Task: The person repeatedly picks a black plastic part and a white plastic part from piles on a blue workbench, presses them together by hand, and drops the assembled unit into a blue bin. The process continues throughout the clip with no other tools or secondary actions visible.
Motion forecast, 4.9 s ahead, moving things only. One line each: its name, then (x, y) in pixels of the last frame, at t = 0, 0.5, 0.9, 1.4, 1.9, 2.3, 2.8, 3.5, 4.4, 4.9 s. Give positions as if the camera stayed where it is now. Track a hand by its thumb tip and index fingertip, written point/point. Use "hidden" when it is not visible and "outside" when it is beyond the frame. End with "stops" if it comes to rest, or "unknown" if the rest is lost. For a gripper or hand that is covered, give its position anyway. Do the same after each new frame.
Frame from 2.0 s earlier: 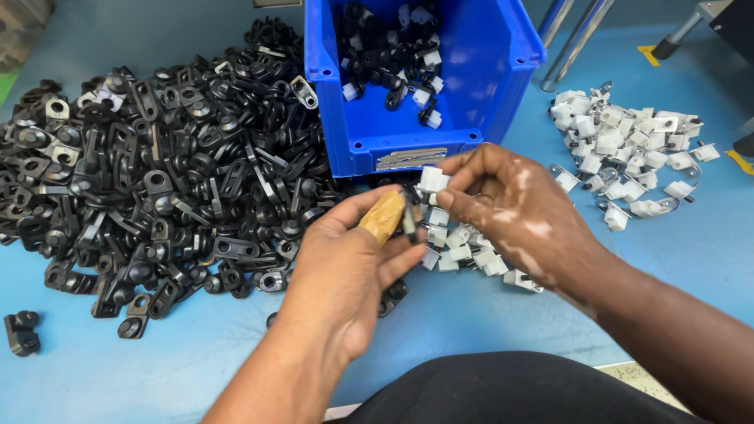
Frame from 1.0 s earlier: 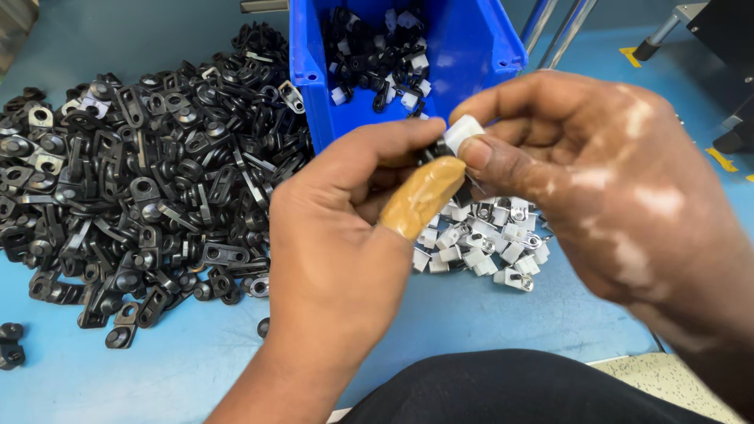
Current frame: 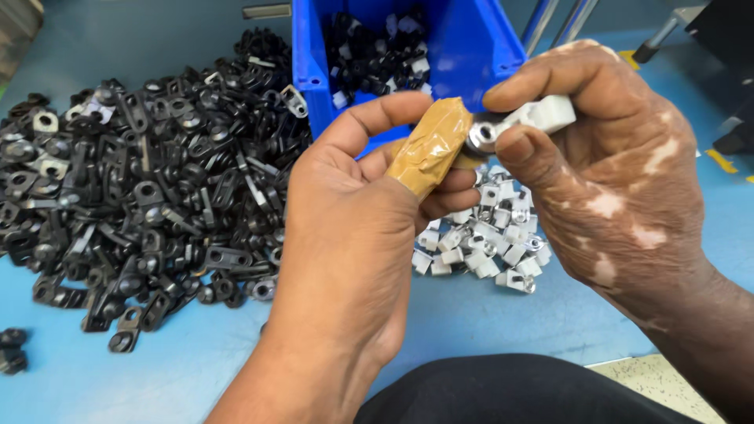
white plastic switch: (544, 114) (528, 94) (492, 139) (492, 138) (387, 90) stops
black oblong cover: (481, 134) (478, 129) (476, 126) (473, 121) (379, 101) stops
white plastic switch: hidden hidden hidden hidden hidden hidden (441, 211) (486, 170) (524, 111) (538, 113)
black oblong cover: hidden hidden hidden hidden hidden (380, 239) (417, 226) (447, 180) (488, 137) (484, 147)
left hand: (453, 134)/(439, 89) (464, 108)/(445, 63) (445, 140)/(447, 80) (438, 174)/(439, 114) (396, 233)/(378, 225) (379, 249)/(373, 229) (402, 221)/(405, 206) (422, 181)/(452, 185) (469, 118)/(480, 104) (450, 146)/(443, 120)
right hand: (518, 154)/(523, 114) (480, 118)/(486, 79) (478, 155)/(510, 100) (476, 173)/(518, 127) (452, 174)/(456, 146) (435, 262)/(434, 236) (457, 231)/(454, 225) (501, 192)/(489, 151) (525, 145)/(554, 93) (500, 143)/(501, 110)

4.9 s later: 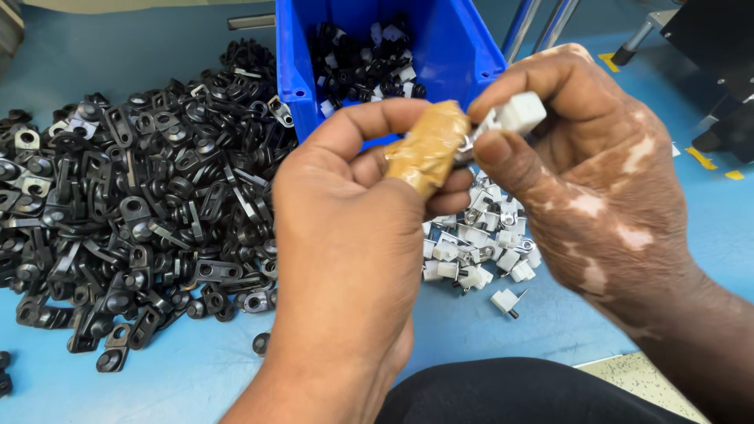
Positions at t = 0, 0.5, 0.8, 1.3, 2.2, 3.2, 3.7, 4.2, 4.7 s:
white plastic switch: (517, 114) (498, 115) (526, 140) (506, 159) hidden hidden hidden hidden hidden
black oblong cover: (467, 148) (480, 131) (488, 121) (512, 115) hidden hidden hidden hidden hidden
white plastic switch: hidden hidden hidden hidden hidden (469, 144) (480, 144) (496, 113) (535, 81)
black oblong cover: hidden hidden hidden hidden hidden (465, 187) (463, 175) (461, 161) (462, 92)
left hand: (433, 148)/(426, 123) (430, 154)/(412, 108) (452, 166)/(450, 109) (472, 147)/(467, 72) (373, 230)/(376, 212) (429, 160)/(434, 162) (435, 165)/(430, 144) (425, 157)/(421, 112) (437, 107)/(411, 65)
right hand: (480, 144)/(482, 112) (480, 135)/(482, 97) (513, 179)/(544, 108) (476, 205)/(538, 124) (442, 253)/(442, 229) (478, 167)/(460, 134) (469, 179)/(487, 111) (468, 132)/(506, 72) (498, 101)/(512, 92)

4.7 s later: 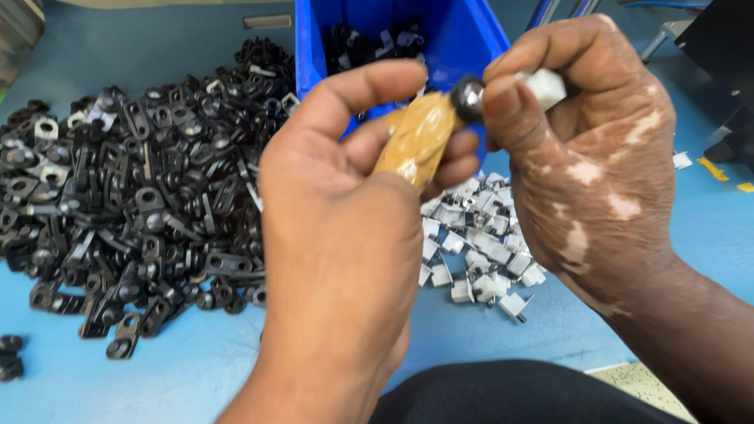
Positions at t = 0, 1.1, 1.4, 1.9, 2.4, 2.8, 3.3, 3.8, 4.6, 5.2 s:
white plastic switch: (541, 90) (515, 152) (460, 139) (383, 120) stops
black oblong cover: (469, 99) (511, 116) (453, 117) (373, 119) stops
white plastic switch: hidden hidden hidden (437, 252) (458, 174) (467, 162) (457, 167) (478, 102) (539, 102) (575, 77)
black oblong cover: hidden hidden hidden (393, 226) (444, 199) (430, 182) (434, 181) (469, 139) (495, 154) hidden
left hand: (445, 113)/(421, 72) (460, 170)/(452, 117) (377, 245)/(370, 231) (383, 231)/(388, 213) (408, 193)/(423, 185) (401, 193)/(435, 190) (406, 177)/(440, 177) (449, 177)/(447, 106) (450, 158)/(443, 109) (460, 114)/(443, 91)
right hand: (504, 108)/(518, 100) (482, 191)/(539, 132) (481, 228)/(477, 203) (447, 266)/(441, 242) (472, 185)/(471, 152) (479, 182)/(470, 150) (466, 180)/(443, 142) (484, 118)/(486, 81) (509, 131)/(539, 75) (511, 94)/(517, 91)

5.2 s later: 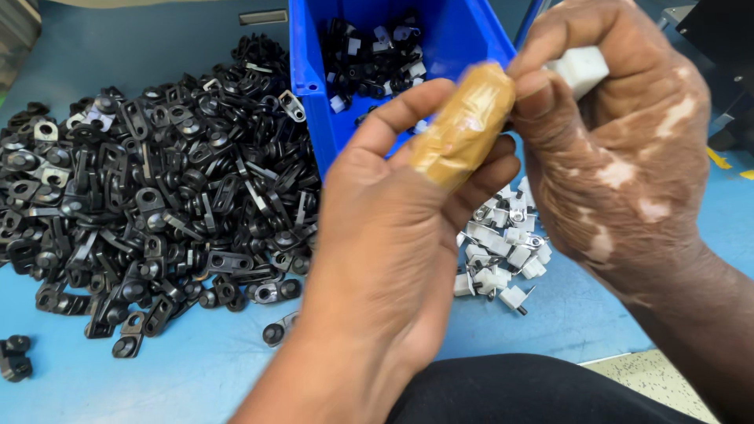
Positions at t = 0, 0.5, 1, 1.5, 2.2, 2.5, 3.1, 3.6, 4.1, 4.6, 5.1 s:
white plastic switch: (577, 71) (494, 142) (485, 145) (472, 184) (388, 114) (388, 114) (388, 114) (388, 114) hidden hidden hidden
black oblong cover: hidden hidden (481, 103) (454, 167) (377, 117) (377, 117) (377, 117) (377, 117) hidden hidden hidden
white plastic switch: hidden hidden hidden hidden (433, 235) (443, 195) (437, 193) (443, 179) (464, 131) (482, 122) (484, 105)
black oblong cover: hidden hidden hidden hidden hidden (388, 230) (430, 239) (428, 196) (455, 175) (452, 142) (463, 151)
left hand: (460, 110)/(442, 86) (451, 110)/(434, 58) (442, 156)/(439, 127) (421, 205)/(419, 186) (382, 229)/(370, 209) (379, 198)/(398, 198) (404, 220)/(422, 200) (398, 175)/(422, 175) (440, 154)/(434, 111) (419, 120)/(446, 128) (435, 145)/(432, 76)
right hand: (512, 88)/(517, 85) (458, 140)/(468, 106) (457, 182)/(500, 115) (434, 213)/(451, 167) (443, 250)/(439, 229) (453, 213)/(438, 200) (439, 215)/(434, 189) (455, 190)/(436, 166) (467, 162)/(460, 116) (487, 132)/(480, 96) (481, 139)/(479, 79)

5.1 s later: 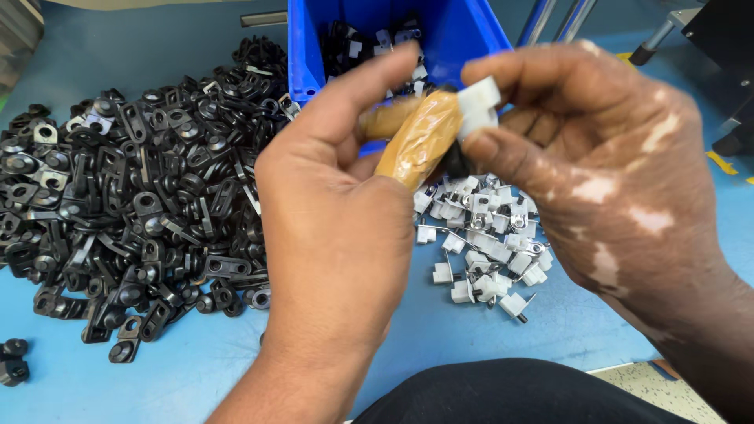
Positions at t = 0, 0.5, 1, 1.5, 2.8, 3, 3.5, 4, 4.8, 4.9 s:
white plastic switch: (478, 104) (502, 109) (510, 90) (479, 78) (472, 161) (470, 190) (401, 90) hidden hidden hidden
black oblong cover: (457, 151) (470, 178) (461, 143) (411, 97) (454, 143) (466, 155) (386, 86) hidden hidden hidden
white plastic switch: hidden hidden hidden hidden hidden hidden hidden (430, 192) (473, 117) (477, 106)
black oblong cover: hidden hidden hidden hidden hidden hidden hidden (379, 222) (484, 175) (475, 159)
left hand: (428, 145)/(424, 76) (444, 143)/(437, 93) (427, 133)/(419, 98) (332, 137)/(328, 80) (401, 139)/(426, 135) (435, 191)/(431, 138) (387, 298)/(377, 270) (358, 220)/(367, 188) (444, 157)/(444, 116) (456, 158)/(453, 99)
right hand: (474, 140)/(472, 78) (471, 151)/(509, 85) (475, 118)/(510, 74) (388, 102)/(405, 100) (456, 215)/(499, 137) (433, 228)/(466, 159) (444, 137)/(457, 80) (430, 200)/(425, 194) (488, 146)/(472, 102) (474, 126)/(461, 78)

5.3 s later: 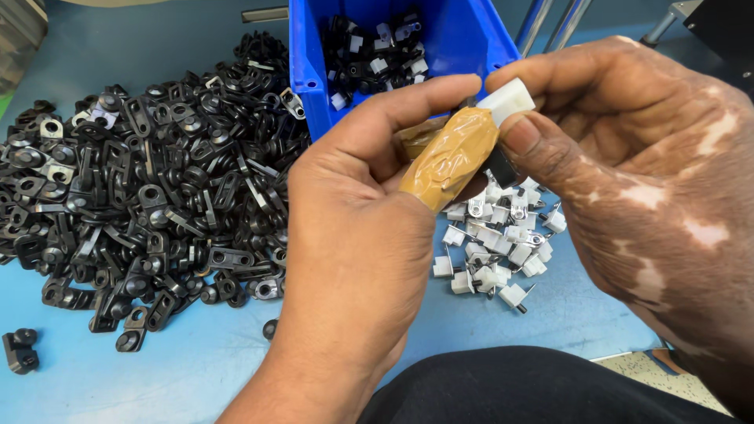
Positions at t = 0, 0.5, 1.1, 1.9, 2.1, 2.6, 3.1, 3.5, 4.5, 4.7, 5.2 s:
white plastic switch: (507, 102) (497, 75) (543, 96) (567, 84) (559, 65) (558, 90) (534, 127) (536, 132) (417, 39) hidden hidden
black oblong cover: (497, 159) (485, 141) (494, 179) (531, 89) (492, 103) (492, 104) (493, 106) (516, 107) (404, 31) hidden hidden
left hand: (472, 144)/(476, 79) (461, 142)/(464, 60) (476, 146)/(499, 126) (470, 179)/(452, 111) (452, 139)/(435, 81) (462, 94)/(454, 31) (448, 131)/(444, 83) (501, 100)/(497, 51) (405, 292)/(393, 265) (384, 295)/(378, 277) (365, 235)/(358, 225)
right hand: (513, 128)/(502, 90) (513, 121)/(507, 62) (544, 140)/(556, 98) (536, 108)/(562, 32) (532, 100)/(556, 69) (510, 92)/(513, 92) (515, 177)/(552, 108) (517, 189)/(574, 99) (456, 148)/(462, 92) (432, 252)/(428, 242) (447, 234)/(452, 210)

